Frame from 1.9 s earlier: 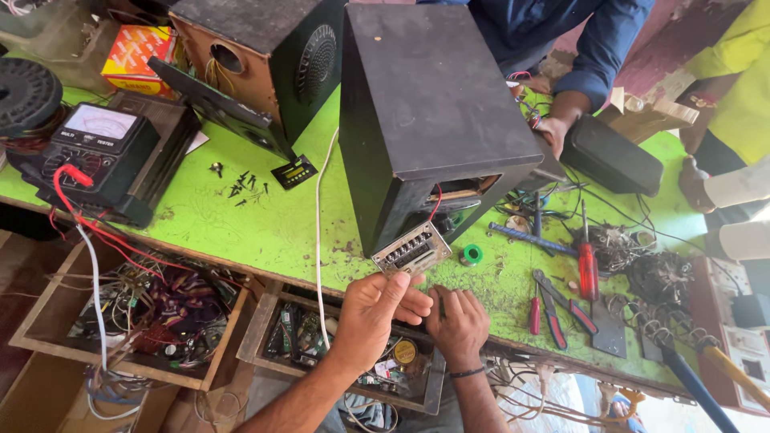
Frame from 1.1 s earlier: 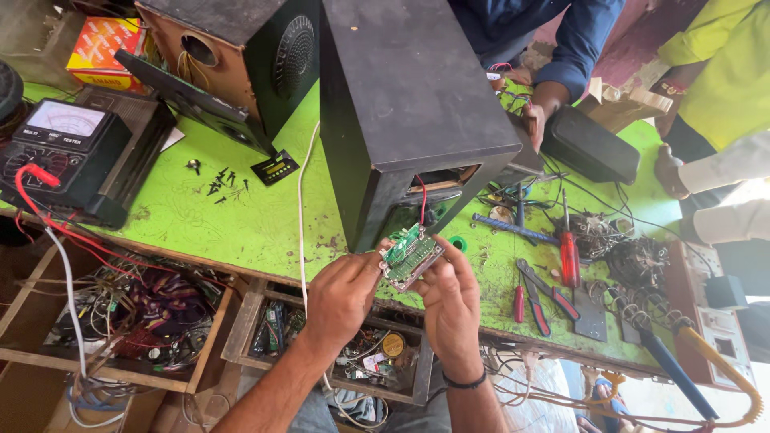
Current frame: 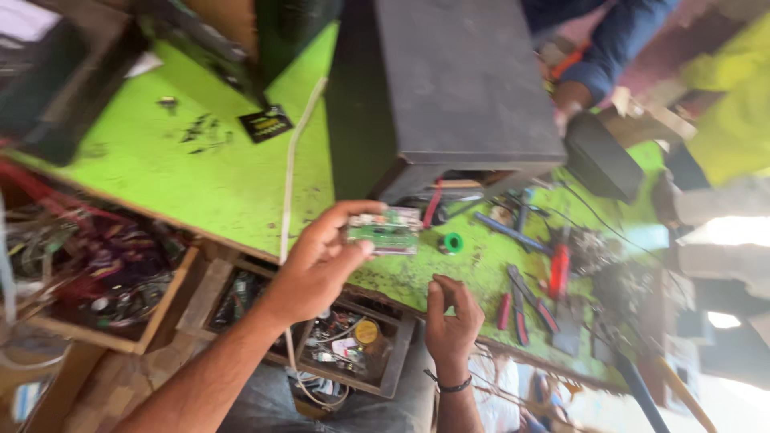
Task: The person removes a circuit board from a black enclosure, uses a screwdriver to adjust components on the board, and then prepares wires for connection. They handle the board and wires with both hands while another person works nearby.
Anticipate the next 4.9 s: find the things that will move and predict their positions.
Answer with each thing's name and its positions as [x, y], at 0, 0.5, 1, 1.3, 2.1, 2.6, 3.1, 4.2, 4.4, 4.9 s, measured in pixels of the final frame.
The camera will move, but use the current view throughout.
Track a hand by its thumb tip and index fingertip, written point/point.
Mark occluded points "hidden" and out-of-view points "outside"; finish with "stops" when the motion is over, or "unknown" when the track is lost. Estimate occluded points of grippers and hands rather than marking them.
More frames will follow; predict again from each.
small green circuit board module: [384, 231] [373, 231] [410, 234] [392, 227] [383, 221] [375, 224] [394, 256] [420, 221] [439, 222] [435, 221]
small pink-handled screwdriver: [504, 309] [539, 308] [586, 307] [555, 267] [451, 260] [448, 258] [454, 298] [462, 295] [468, 285] [467, 292]
left hand: [367, 247]/[381, 212] [383, 256]/[371, 208] [416, 250]/[413, 207] [403, 256]/[405, 216] [386, 247]/[392, 207] [391, 246]/[387, 212] [407, 284]/[397, 236] [402, 256]/[423, 172] [414, 253]/[450, 191] [411, 259]/[447, 197]
right hand: [435, 284]/[437, 279] [501, 297]/[511, 287] [583, 299]/[580, 270] [528, 272]/[512, 256] [421, 248]/[428, 245] [411, 244]/[416, 238] [423, 258]/[429, 256] [442, 251]/[453, 240] [436, 244]/[447, 237] [443, 239]/[461, 245]

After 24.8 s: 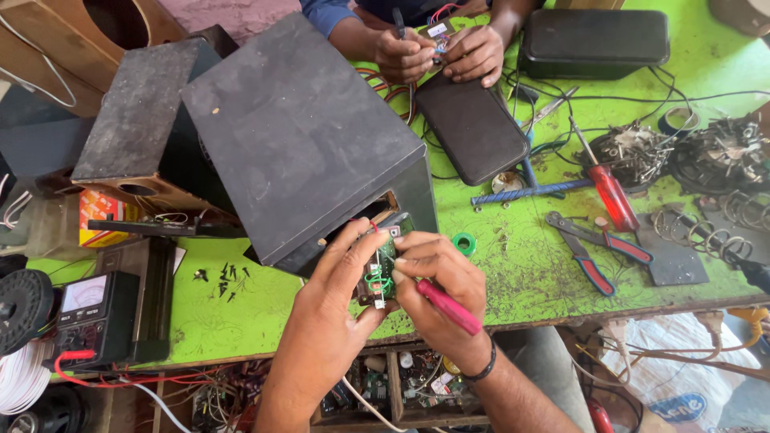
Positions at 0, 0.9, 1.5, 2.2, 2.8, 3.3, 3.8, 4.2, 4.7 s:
small pink-handled screwdriver: [444, 303] [437, 303] stops

